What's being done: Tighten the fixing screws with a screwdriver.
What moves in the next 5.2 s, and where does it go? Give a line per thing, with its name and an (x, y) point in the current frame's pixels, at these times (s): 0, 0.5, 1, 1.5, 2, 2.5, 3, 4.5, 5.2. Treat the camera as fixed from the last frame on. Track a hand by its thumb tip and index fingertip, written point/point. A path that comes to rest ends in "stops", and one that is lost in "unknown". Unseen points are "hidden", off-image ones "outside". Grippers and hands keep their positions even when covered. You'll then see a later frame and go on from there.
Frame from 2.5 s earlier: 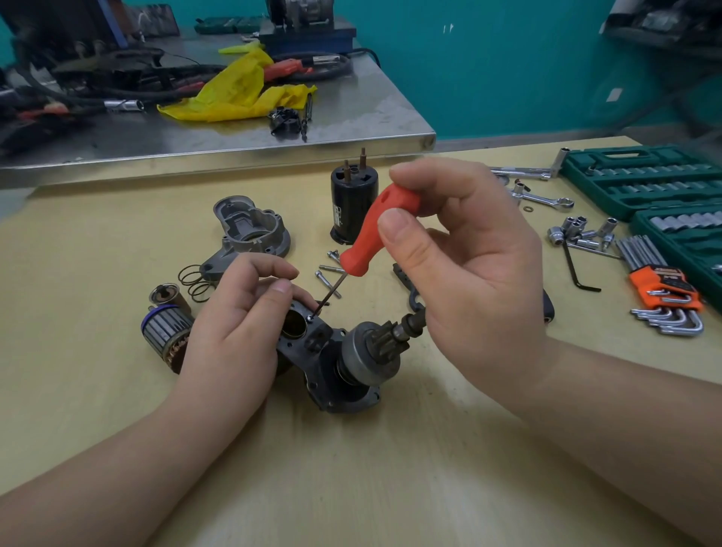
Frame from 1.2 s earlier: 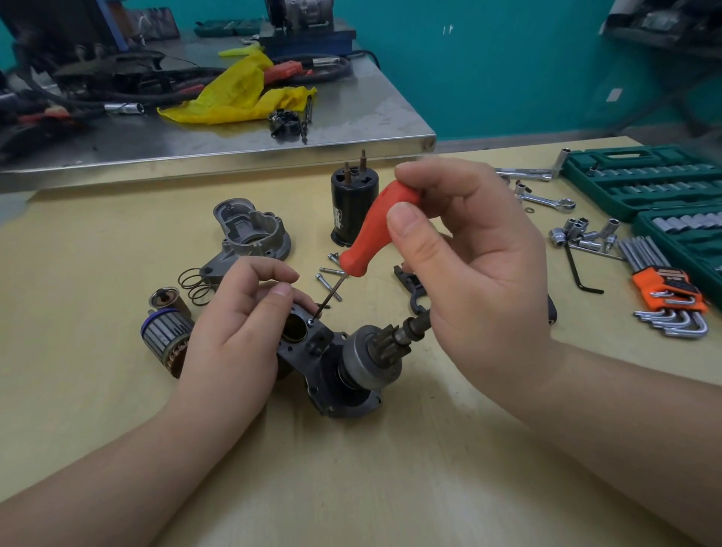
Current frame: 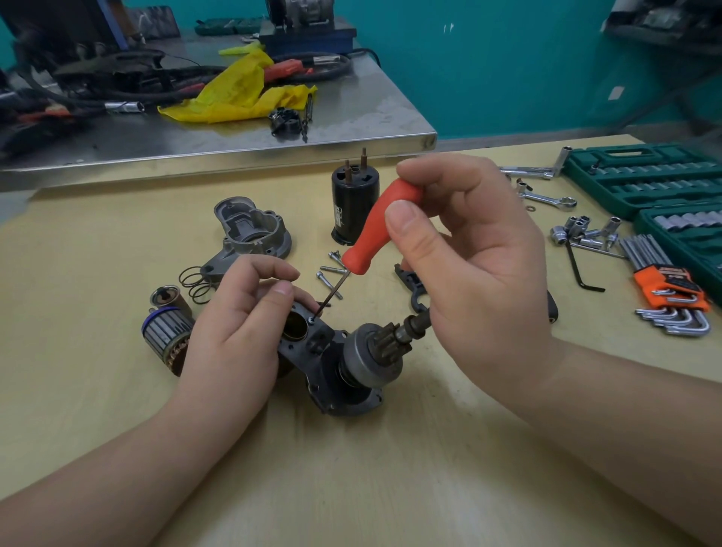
red-handled screwdriver: (372, 235) (376, 233) (376, 234) (376, 233) (374, 234) (371, 238) (367, 248) (371, 251) (371, 260)
starter motor housing with pinion shaft: (337, 363) (337, 363) (337, 363) (338, 363) (338, 361) (337, 363) (336, 365) (335, 370) (327, 376)
left hand: (279, 283)/(296, 275) (279, 281)/(293, 271) (281, 281)/(295, 271) (279, 281)/(295, 271) (281, 283)/(296, 276) (279, 282)/(293, 275) (276, 286)/(290, 279) (307, 312)/(295, 297) (277, 281)/(292, 299)
right hand: (398, 210)/(406, 177) (411, 203)/(406, 178) (412, 209)/(404, 180) (416, 208)/(399, 165) (391, 214)/(399, 161) (406, 210)/(389, 161) (376, 229)/(376, 182) (374, 296)/(359, 289) (359, 239)/(340, 242)

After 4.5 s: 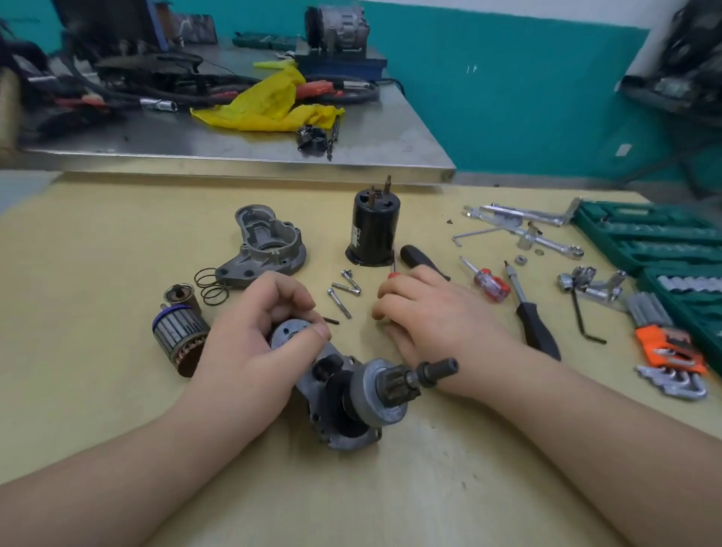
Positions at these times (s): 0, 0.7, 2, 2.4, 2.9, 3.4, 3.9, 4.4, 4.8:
starter motor housing with pinion shaft: (344, 389) (336, 394) (345, 411) stops
small silver screw: (346, 273) (348, 270) (362, 312) (350, 318) (345, 333) (341, 331) (338, 327) (340, 329) (335, 336)
left hand: (322, 328)/(314, 312) (299, 294)/(311, 313) (332, 341)/(331, 310) (346, 342)/(347, 304) (340, 344)/(339, 318) (344, 341)/(337, 327) (334, 332)/(337, 322) (333, 333)/(339, 323) (335, 341)/(335, 319)
right hand: (384, 319)/(370, 310) (373, 261)/(354, 261) (360, 318)/(354, 297) (352, 326)/(348, 303) (349, 330)/(346, 311) (341, 332)/(345, 320) (343, 328)/(340, 337) (346, 330)/(337, 340) (344, 339)/(340, 338)

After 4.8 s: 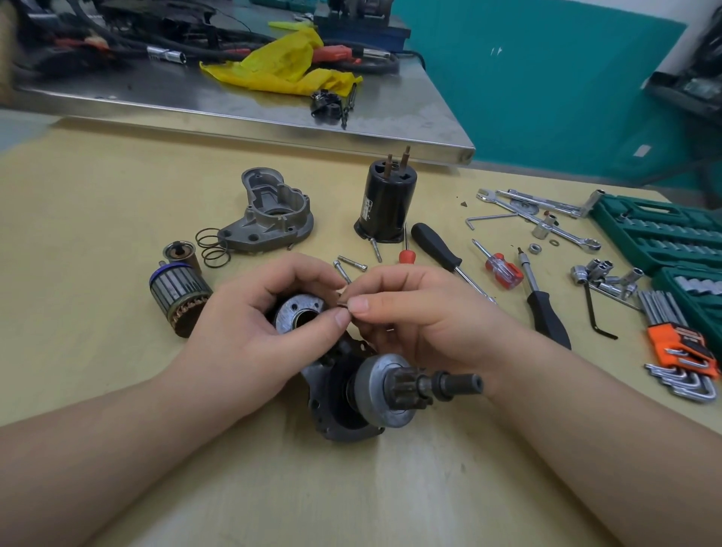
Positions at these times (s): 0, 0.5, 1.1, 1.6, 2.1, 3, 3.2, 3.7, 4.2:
red-handled screwdriver: (406, 258) (406, 258) (406, 258) (406, 258) (406, 258) (408, 273) (411, 276) (479, 236) (467, 284)
starter motor housing with pinion shaft: (345, 383) (334, 409) (327, 416) (326, 416) (335, 415) (337, 417) (338, 417) (332, 401) (327, 397)
small silver screw: (342, 306) (321, 350) (326, 348) (324, 350) hidden hidden hidden hidden (339, 334)
left hand: (341, 311)/(343, 288) (328, 259)/(340, 310) (329, 263)/(336, 312) (335, 268)/(333, 317) (359, 322)/(354, 316) (352, 340)/(343, 351) (349, 351)/(343, 353) (341, 334)/(331, 338) (337, 339)/(332, 335)
right hand: (350, 311)/(346, 309) (330, 356)/(328, 350) (336, 353)/(333, 347) (326, 356)/(340, 344) (339, 355)/(349, 341) (396, 278)/(391, 258) (388, 289)/(393, 263) (497, 244)/(486, 224) (508, 262)/(497, 235)

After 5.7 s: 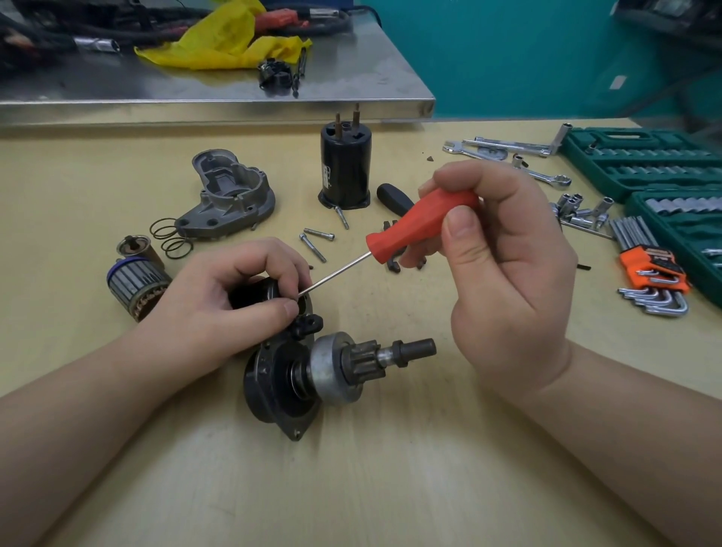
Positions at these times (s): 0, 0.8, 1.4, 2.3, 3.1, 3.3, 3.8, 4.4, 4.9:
red-handled screwdriver: (406, 229) (400, 230) (411, 254) (398, 244) (395, 237) (393, 240) (392, 240) (404, 259) (396, 245)
small silver screw: (297, 297) (286, 306) (286, 305) (283, 305) stops
left hand: (299, 307)/(292, 304) (279, 246)/(306, 271) (285, 251)/(301, 280) stops
right hand: (452, 215)/(440, 179) (455, 209)/(447, 148) (426, 255)/(418, 178) (428, 230)/(406, 176) (447, 212)/(440, 138) (437, 209)/(429, 152) (439, 209)/(426, 168) (433, 225)/(412, 181) (405, 230)/(412, 190)

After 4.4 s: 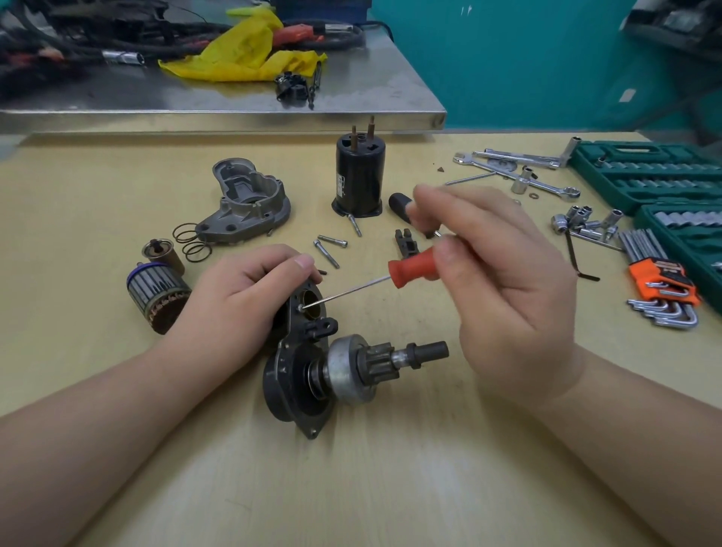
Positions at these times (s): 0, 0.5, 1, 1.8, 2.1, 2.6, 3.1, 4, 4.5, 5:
red-handled screwdriver: (420, 266) (415, 252) (412, 250) (409, 246) (407, 239) (404, 240) (405, 241) (407, 240) (420, 257) (414, 256)
right hand: (446, 235)/(428, 192) (421, 238)/(429, 201) (432, 233)/(431, 176) (442, 228)/(445, 166) (451, 230)/(456, 158) (444, 228)/(453, 167) (456, 218)/(452, 173) (450, 218)/(463, 184) (432, 260)/(423, 207) (423, 259)/(425, 202)

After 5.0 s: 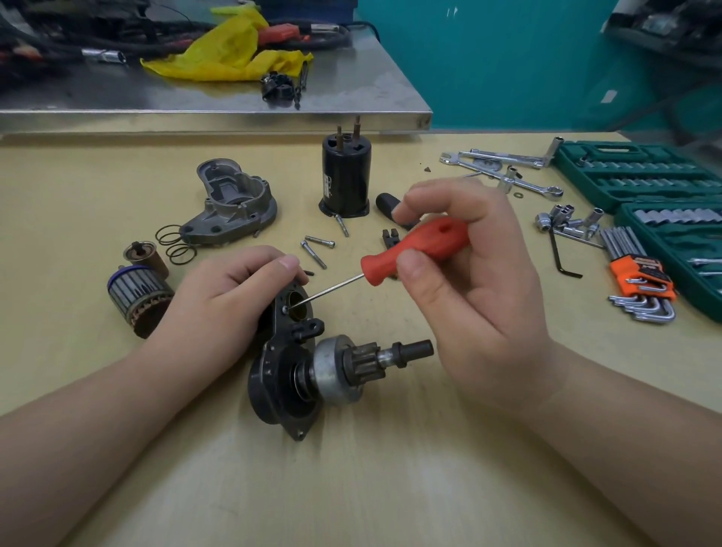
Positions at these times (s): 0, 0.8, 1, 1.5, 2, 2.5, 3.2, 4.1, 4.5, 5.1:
red-handled screwdriver: (398, 256) (395, 253) (392, 253) (391, 251) (387, 242) (390, 240) (393, 242) (442, 218) (408, 229) (323, 245)
starter motor housing with pinion shaft: (297, 368) (299, 367) (298, 367) (298, 367) (299, 366) (299, 368) (301, 368) (305, 367) (302, 371) (278, 384)
small silver screw: (287, 309) (286, 310) (286, 310) (284, 310) (284, 309) hidden hidden hidden hidden (256, 328)
left hand: (290, 255)/(308, 282) (290, 256)/(306, 283) (292, 255)/(307, 282) (288, 255)/(308, 279) (290, 256)/(305, 283) (303, 272)/(310, 295) (293, 256)/(308, 293) (300, 301)/(315, 290) (299, 303)/(313, 294) (259, 233)/(300, 292)
right hand: (407, 259)/(408, 202) (422, 246)/(420, 162) (405, 232)/(413, 174) (408, 224)/(416, 183) (414, 229)/(412, 172) (419, 228)/(415, 189) (415, 228)/(420, 198) (452, 203)/(457, 207) (424, 236)/(414, 224) (371, 285)/(360, 275)

